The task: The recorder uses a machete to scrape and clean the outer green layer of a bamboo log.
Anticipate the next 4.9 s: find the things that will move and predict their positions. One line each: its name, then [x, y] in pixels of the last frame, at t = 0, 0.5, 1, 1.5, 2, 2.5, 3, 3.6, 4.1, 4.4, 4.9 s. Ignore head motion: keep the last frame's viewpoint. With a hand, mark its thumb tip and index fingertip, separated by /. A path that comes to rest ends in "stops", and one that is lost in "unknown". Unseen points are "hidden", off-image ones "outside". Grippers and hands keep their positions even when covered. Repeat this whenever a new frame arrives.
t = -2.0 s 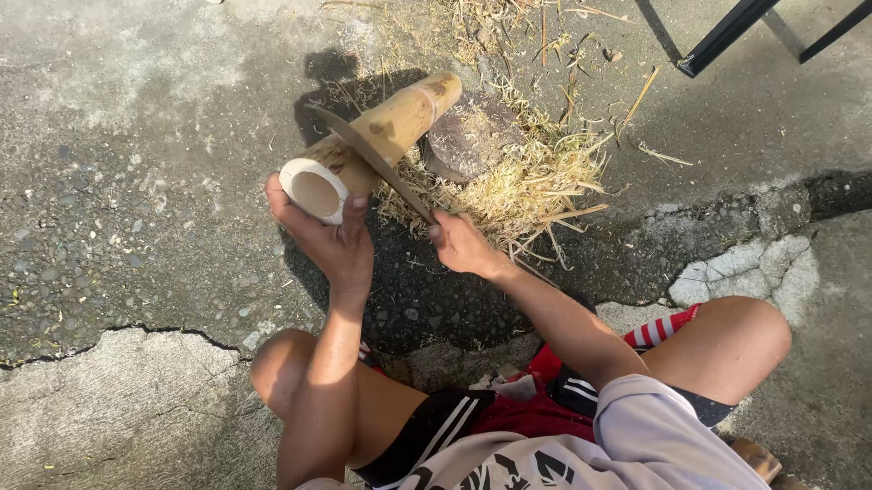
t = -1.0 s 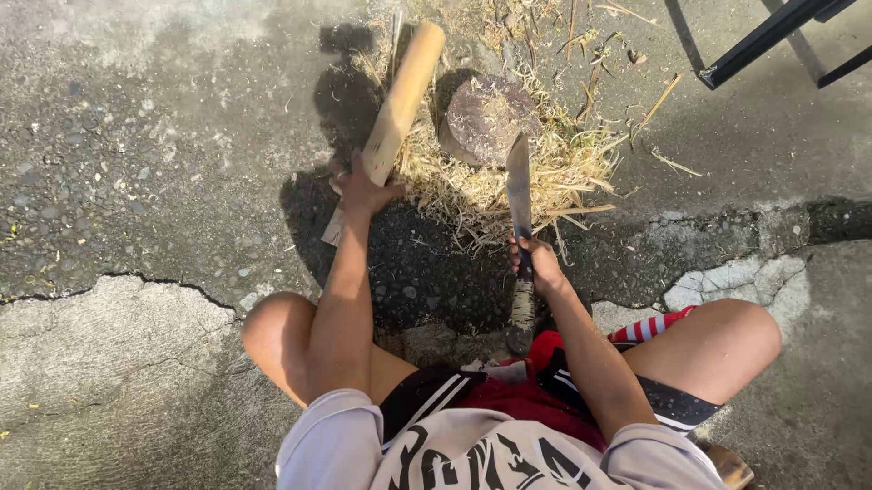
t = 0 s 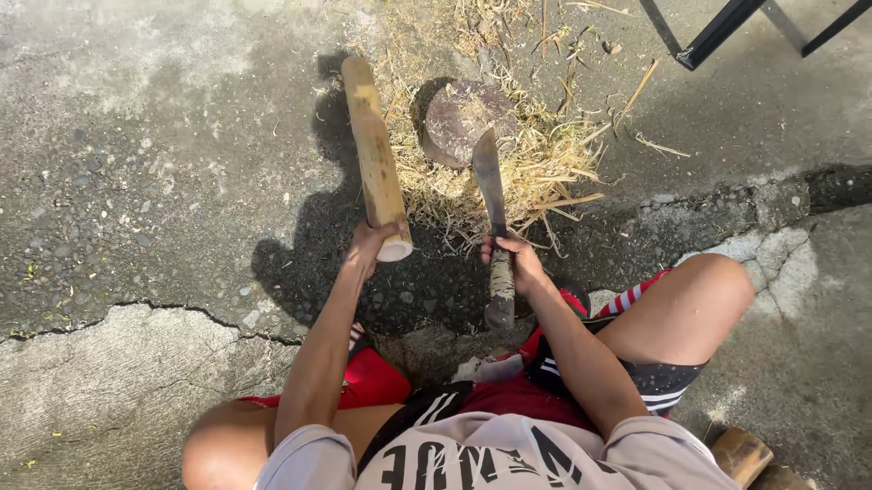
bamboo log: [375, 157] [411, 150] [428, 168] [434, 178] [430, 194] [426, 197] [424, 198] [418, 197] [415, 194] [407, 194] [405, 196]
machete: [497, 222] [489, 219] [476, 192] [439, 232] [458, 153] [461, 186] [457, 162] [454, 182] [438, 218] [443, 202] [447, 183]
left hand: [399, 229]/[388, 221] [384, 246]/[418, 229] [419, 256]/[427, 245] [432, 276]/[421, 252] [430, 299]/[419, 275] [420, 297]/[416, 278] [414, 300]/[410, 272] [404, 294]/[418, 280] [394, 294]/[419, 282] [385, 292]/[418, 278] [382, 299]/[422, 279]
right hand: [497, 239]/[489, 235] [507, 231]/[485, 228] [480, 257]/[481, 246] [482, 247]/[483, 240] [502, 192]/[502, 184] [498, 200]/[500, 199] [505, 195]/[504, 191] [491, 206]/[487, 201] [481, 230]/[480, 229] [483, 221]/[479, 220] [483, 208]/[480, 204]

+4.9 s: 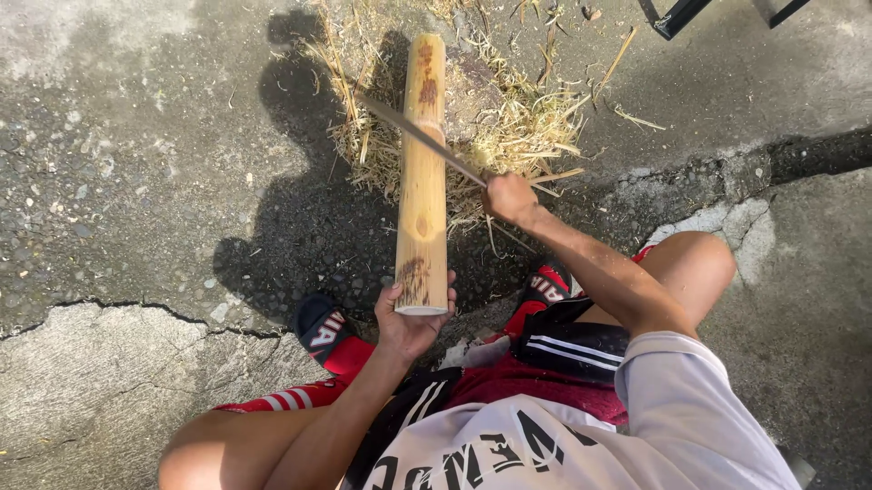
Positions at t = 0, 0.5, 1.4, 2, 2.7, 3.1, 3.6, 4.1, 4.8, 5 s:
bamboo log: [424, 174] [425, 183] [414, 181] [416, 176] [423, 194] stops
machete: [452, 159] [450, 148] [449, 132] [448, 134] [453, 124] [464, 99] [460, 115] [469, 99] [463, 100] [460, 116]
left hand: [399, 285]/[437, 263] [392, 291]/[438, 269] [373, 282]/[422, 262] [375, 281]/[424, 260] [380, 298]/[430, 280] [378, 300]/[427, 282] [387, 305]/[433, 283] [383, 307]/[428, 284] stops
right hand: [489, 187]/[485, 183] [488, 188]/[486, 181] [491, 159]/[497, 159] [488, 142]/[484, 133] [491, 138]/[493, 137] [504, 134]/[501, 131] [493, 140]/[491, 130] [502, 134]/[501, 130] [494, 142]/[496, 140] [496, 146]/[495, 146]

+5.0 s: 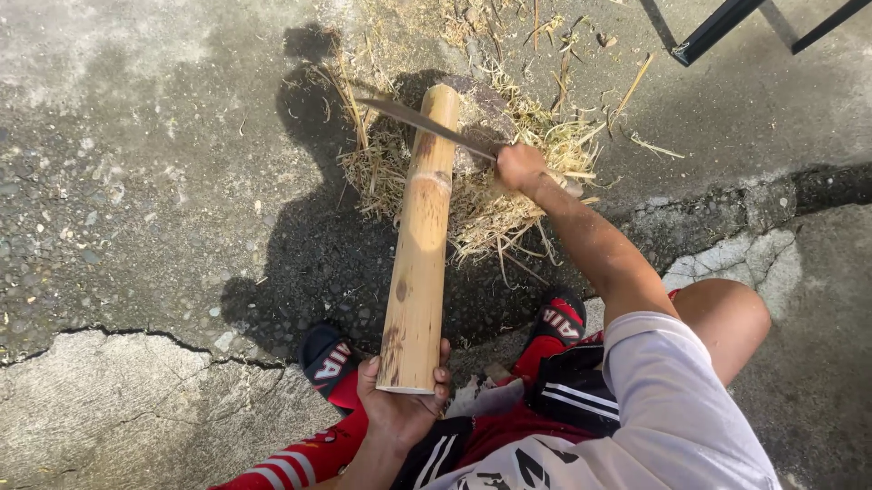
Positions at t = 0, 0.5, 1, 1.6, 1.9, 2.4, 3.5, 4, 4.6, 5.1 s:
bamboo log: [422, 238] [418, 237] [421, 238] [420, 241] [430, 243] [434, 246] [440, 243] [443, 249] [449, 252] [448, 254]
machete: [466, 142] [448, 172] [459, 133] [474, 128] [477, 154] [468, 185] [473, 160] [507, 133] [488, 147] [485, 163]
left hand: [374, 355]/[426, 327] [375, 361]/[433, 329] [372, 361]/[431, 329] [374, 363]/[433, 331] [394, 361]/[439, 336] [400, 364]/[442, 341] [406, 362]/[443, 344] [417, 368]/[442, 353] [435, 376]/[438, 352] [436, 375]/[434, 350]
right hand: [502, 173]/[502, 172] [488, 186]/[480, 179] [498, 166]/[496, 158] [496, 169]/[498, 167] [496, 195]/[500, 193] [504, 197]/[500, 194] [509, 196]/[505, 194] [532, 176]/[537, 173] [532, 177]/[530, 172] [529, 184]/[525, 181]

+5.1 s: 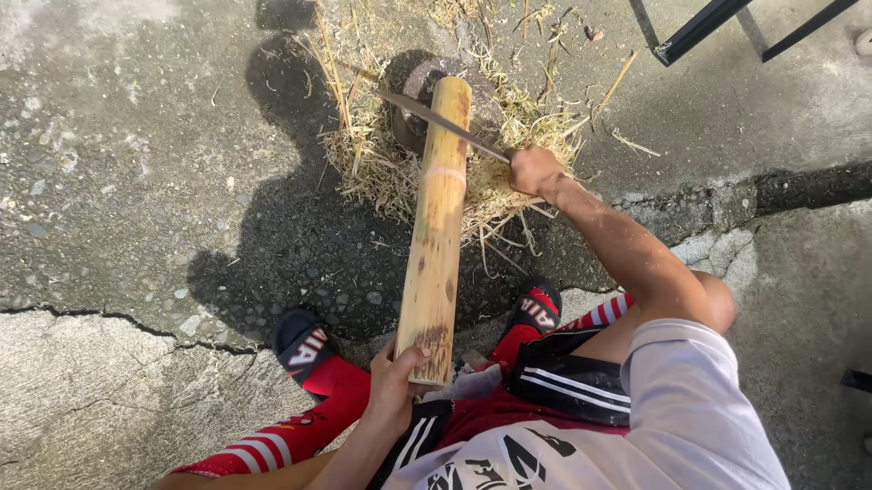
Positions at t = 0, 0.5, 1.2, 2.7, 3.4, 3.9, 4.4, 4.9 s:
bamboo log: [439, 229] [439, 224] [439, 225] [439, 224] [427, 206] [542, 47] [638, 28] [582, 19]
machete: [474, 140] [458, 184] [457, 186] [470, 129] [473, 148] [541, 133] [553, 96] [521, 111]
left hand: [425, 349]/[421, 326] [424, 347]/[419, 322] [425, 347]/[418, 322] [432, 351]/[411, 315] [407, 316]/[374, 275] [486, 51]/outside outside outside
right hand: [516, 163]/[513, 161] [505, 191]/[496, 187] [503, 186]/[489, 180] [502, 176]/[506, 164] [497, 192]/[498, 184] [545, 167]/[538, 172] [560, 141]/[555, 124] [528, 139]/[519, 136]

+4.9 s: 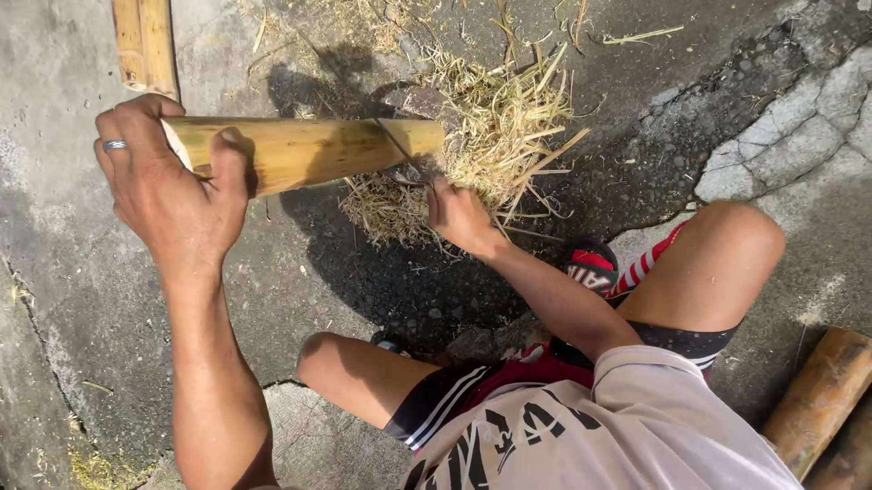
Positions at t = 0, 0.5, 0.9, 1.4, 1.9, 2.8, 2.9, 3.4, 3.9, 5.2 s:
bamboo log: [316, 150] [296, 164] [288, 167] [279, 172] [262, 173] [265, 184] [265, 177] [252, 187] [309, 128] [323, 280]
machete: [420, 170] [404, 155] [416, 144] [407, 145] [413, 147] [440, 167] [439, 160] [440, 164] [484, 228] [474, 257]
left hand: [217, 162]/[178, 126] [212, 162]/[164, 123] [204, 181]/[163, 154] [198, 177]/[157, 147] [188, 177]/[146, 146] [185, 180]/[131, 132] [179, 192]/[135, 151] [170, 198]/[133, 159] [378, 142]/[310, 136] [307, 296]/[325, 277]
right hand: [437, 194]/[433, 191] [424, 192]/[423, 197] [435, 183]/[436, 191] [429, 184]/[430, 188] [429, 185]/[432, 190] [454, 197]/[456, 200] [452, 200]/[451, 205] [454, 193]/[460, 196] [482, 245]/[476, 251] [473, 271]/[472, 275]

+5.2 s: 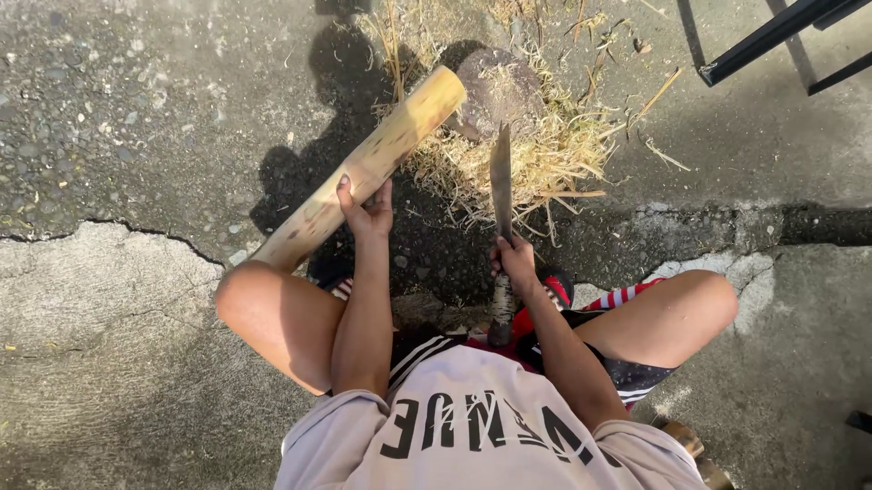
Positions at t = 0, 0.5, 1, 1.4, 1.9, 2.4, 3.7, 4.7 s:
bamboo log: [357, 177] [367, 174] [375, 167] [362, 167] [352, 170] [358, 148] [388, 76] [385, 104]
machete: [503, 229] [536, 149] [553, 122] [565, 126] [558, 130] [540, 201] [524, 183] [502, 140]
left hand: [342, 180]/[352, 176] [342, 184]/[359, 174] [346, 174]/[363, 168] [343, 173]/[359, 165] [343, 175]/[361, 163] [435, 151]/[407, 129] [402, 88]/[365, 47] [396, 132]/[358, 65]
right hand: [497, 240]/[492, 243] [502, 173]/[524, 151] [520, 163]/[530, 131] [532, 164]/[531, 167] [531, 171]/[527, 169] [526, 221]/[522, 232] [529, 211]/[522, 215] [509, 177]/[504, 178]

